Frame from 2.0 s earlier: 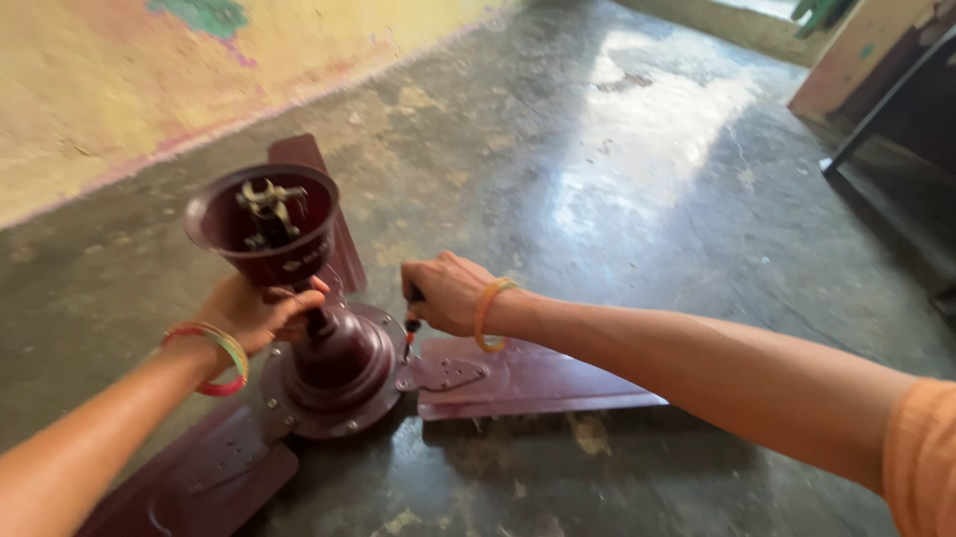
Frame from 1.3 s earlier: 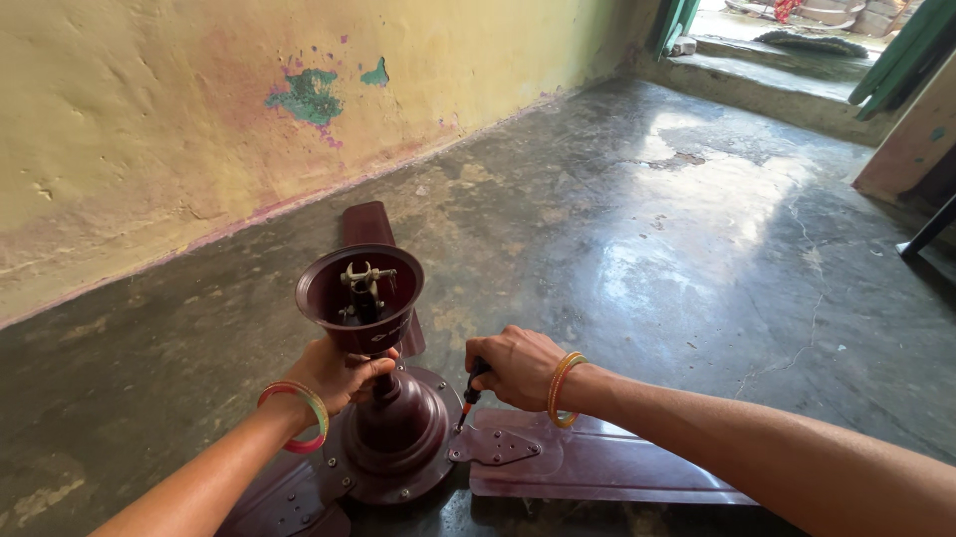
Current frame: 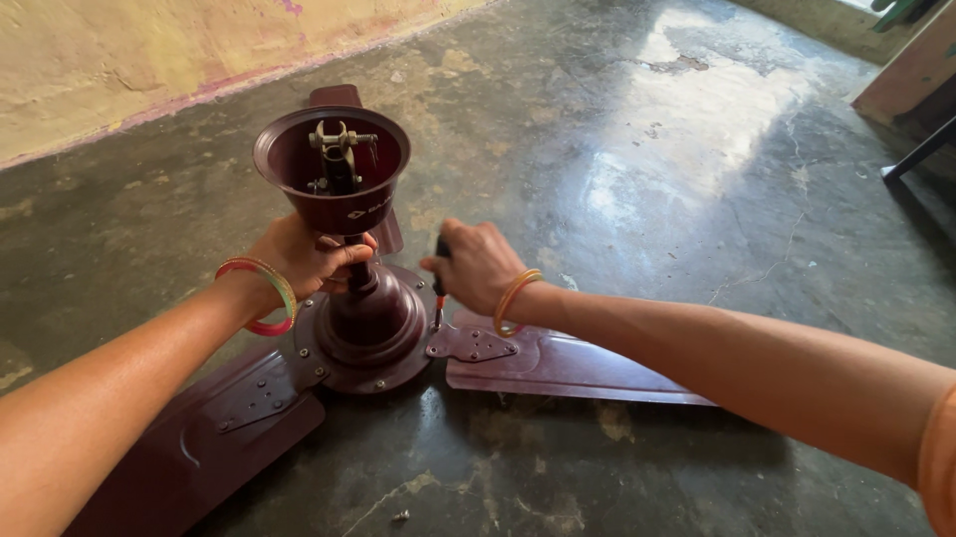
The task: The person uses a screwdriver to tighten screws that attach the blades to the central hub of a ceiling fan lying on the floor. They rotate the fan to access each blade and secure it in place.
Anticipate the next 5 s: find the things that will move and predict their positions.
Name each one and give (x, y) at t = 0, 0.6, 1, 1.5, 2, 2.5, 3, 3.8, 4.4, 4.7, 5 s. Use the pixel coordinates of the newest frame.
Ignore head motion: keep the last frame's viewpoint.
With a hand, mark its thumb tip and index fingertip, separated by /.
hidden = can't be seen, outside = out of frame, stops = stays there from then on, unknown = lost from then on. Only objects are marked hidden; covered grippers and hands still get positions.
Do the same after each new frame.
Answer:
maroon three-blade ceiling fan: (369, 316) (376, 316) (381, 315) (384, 316) (384, 316) (377, 302) (373, 293) (371, 299) (375, 314) (393, 317) (396, 315)
black and orange screwdriver: (441, 297) (462, 300) (462, 298) (449, 307) (457, 308) (473, 288) (466, 293) (459, 303) (462, 305) (461, 304) (453, 308)
right hand: (421, 260)/(454, 254) (470, 276)/(480, 276) (481, 289)/(477, 279) (456, 305)/(470, 293) (464, 301)/(478, 292) (490, 282)/(489, 273) (476, 289)/(483, 287) (476, 293)/(479, 291) (474, 293)/(475, 288) (465, 293)/(473, 277) (458, 291)/(469, 281)

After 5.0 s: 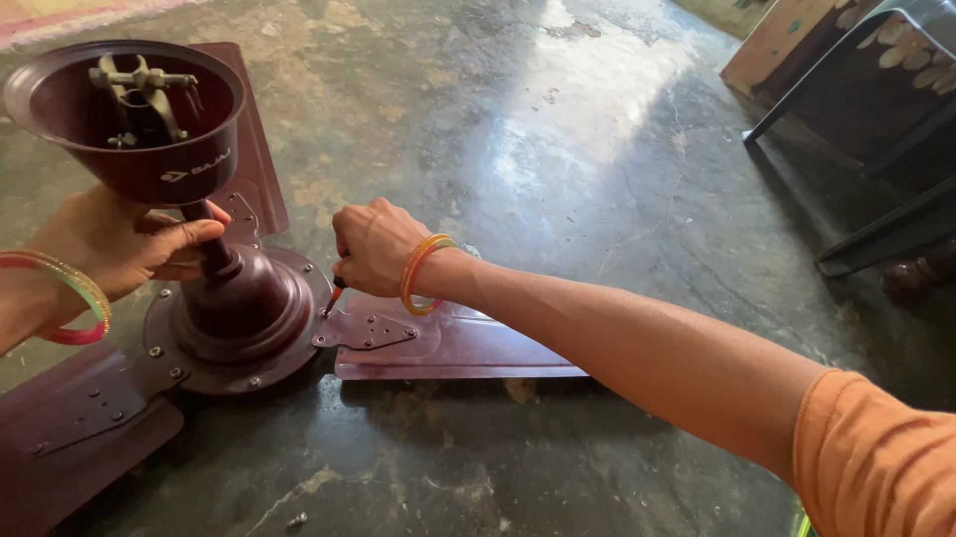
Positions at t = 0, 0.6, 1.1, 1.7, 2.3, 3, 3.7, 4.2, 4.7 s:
maroon three-blade ceiling fan: (239, 304) (245, 303) (243, 306) (225, 313) (225, 299) (222, 244) (170, 178) (239, 271) (253, 310)
left hand: (215, 225)/(221, 222) (221, 228)/(225, 226) (220, 229)/(224, 226) (220, 231)/(228, 223) (243, 218)/(229, 225) (225, 258)/(212, 232) unknown
right hand: (343, 269)/(356, 257) (334, 270)/(335, 246) (319, 262)/(331, 238) (308, 269)/(322, 246) (310, 266)/(321, 237) (387, 174)/(367, 163) unknown

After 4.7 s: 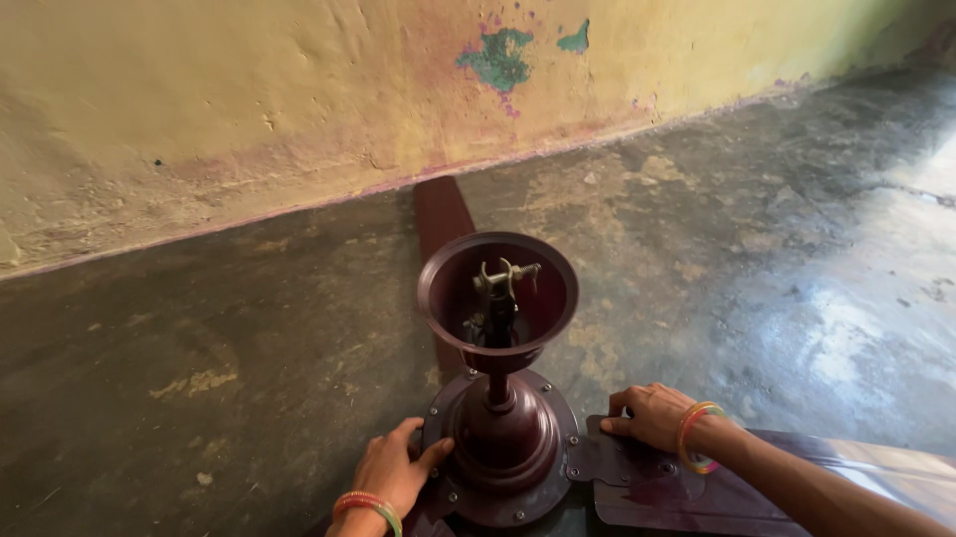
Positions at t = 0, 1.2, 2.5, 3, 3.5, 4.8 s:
maroon three-blade ceiling fan: (502, 433) (498, 424) (482, 405) stops
left hand: (450, 439)/(420, 421) outside (598, 460)/(601, 456) (536, 462)/(548, 465) stops
right hand: (602, 425)/(618, 424) outside (607, 379)/(612, 373) (602, 391)/(609, 381) (608, 392)/(614, 383) (561, 442)/(555, 430)

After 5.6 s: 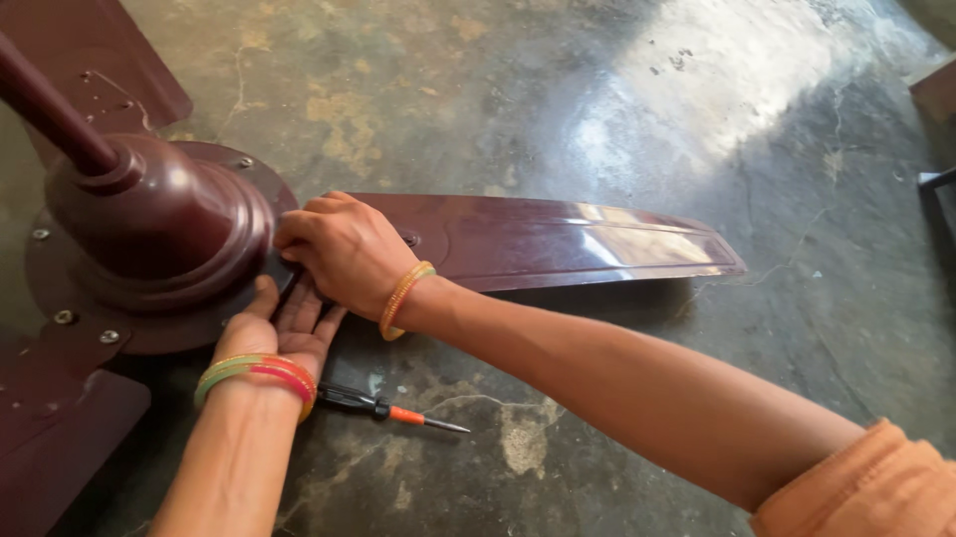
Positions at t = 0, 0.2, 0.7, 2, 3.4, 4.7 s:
right hand: (286, 253)/(286, 243) (281, 252)/(286, 243) (266, 257)/(285, 234) (291, 253)/(283, 243) (286, 265)/(275, 248) (285, 261)/(281, 245)

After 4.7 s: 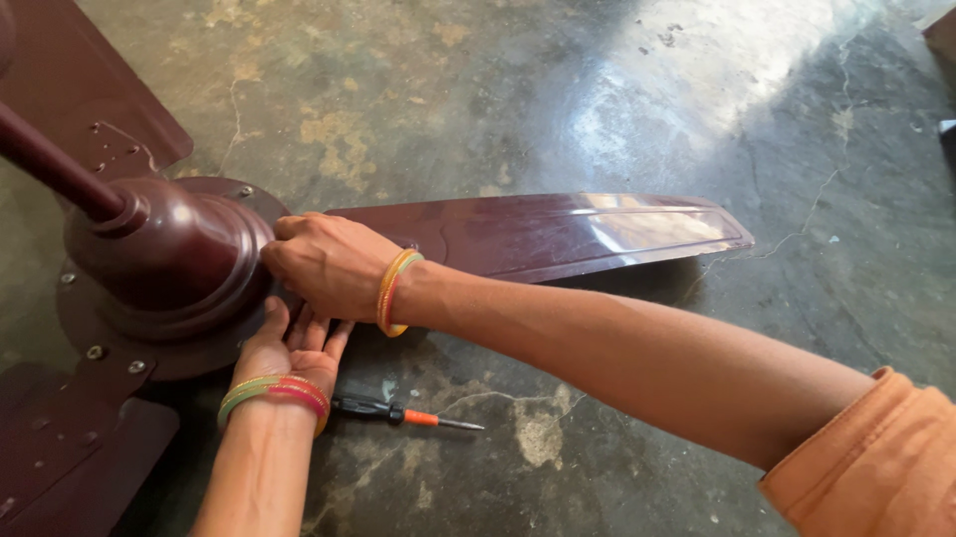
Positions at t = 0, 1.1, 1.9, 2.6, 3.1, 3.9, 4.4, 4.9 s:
maroon three-blade ceiling fan: (164, 257) (166, 257) (164, 258) (163, 255) (163, 258) (161, 261) (156, 271) (147, 283)
left hand: (268, 300)/(289, 287) (268, 302)/(289, 290) (266, 301)/(289, 289) (265, 301)/(289, 289) (265, 301)/(292, 290) (271, 310)/(307, 299) (281, 313)/(305, 303) (276, 311)/(297, 296)
right hand: (292, 283)/(286, 268) (293, 276)/(291, 259) (287, 281)/(287, 270) (293, 277)/(290, 263) (289, 280)/(288, 257) (288, 256)/(301, 256) (276, 284)/(284, 277) (286, 292)/(295, 280)

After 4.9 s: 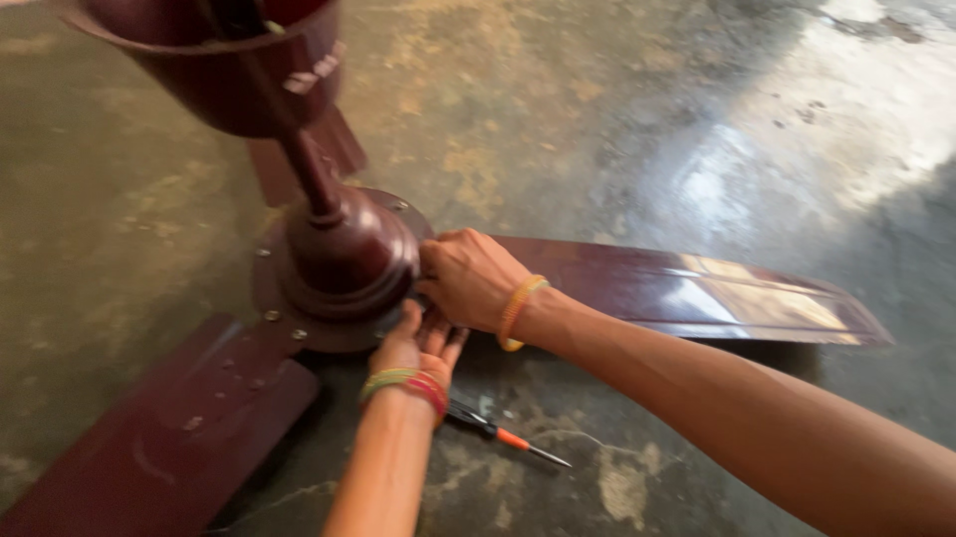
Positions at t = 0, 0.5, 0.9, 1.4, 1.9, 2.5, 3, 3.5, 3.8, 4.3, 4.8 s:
maroon three-blade ceiling fan: (344, 257) (356, 247) (355, 247) (357, 248) (367, 242) (367, 241) (360, 247) (354, 242) (354, 242) (326, 222) (346, 241)
black and orange screwdriver: (499, 434) (499, 434) (499, 434) (499, 434) (499, 434) (499, 434) (499, 434) (485, 363) (473, 307) (447, 177) (451, 201)
left hand: (407, 303)/(423, 294) (409, 298)/(423, 292) (409, 298)/(424, 293) (407, 298)/(420, 296) (410, 299)/(425, 296) (408, 297)/(424, 295) (404, 308)/(426, 312) (386, 315)/(398, 336) (335, 237)/(336, 236) (361, 187)/(298, 136) (344, 233)/(317, 184)
right hand: (426, 287)/(435, 279) (438, 282)/(434, 268) (427, 279)/(439, 265) (439, 287)/(431, 274) (433, 280)/(433, 273) (436, 278)/(444, 270) (442, 304)/(459, 284) (473, 393)/(477, 380) (478, 315)/(474, 289) (470, 170)/(456, 120) (480, 195)/(466, 150)

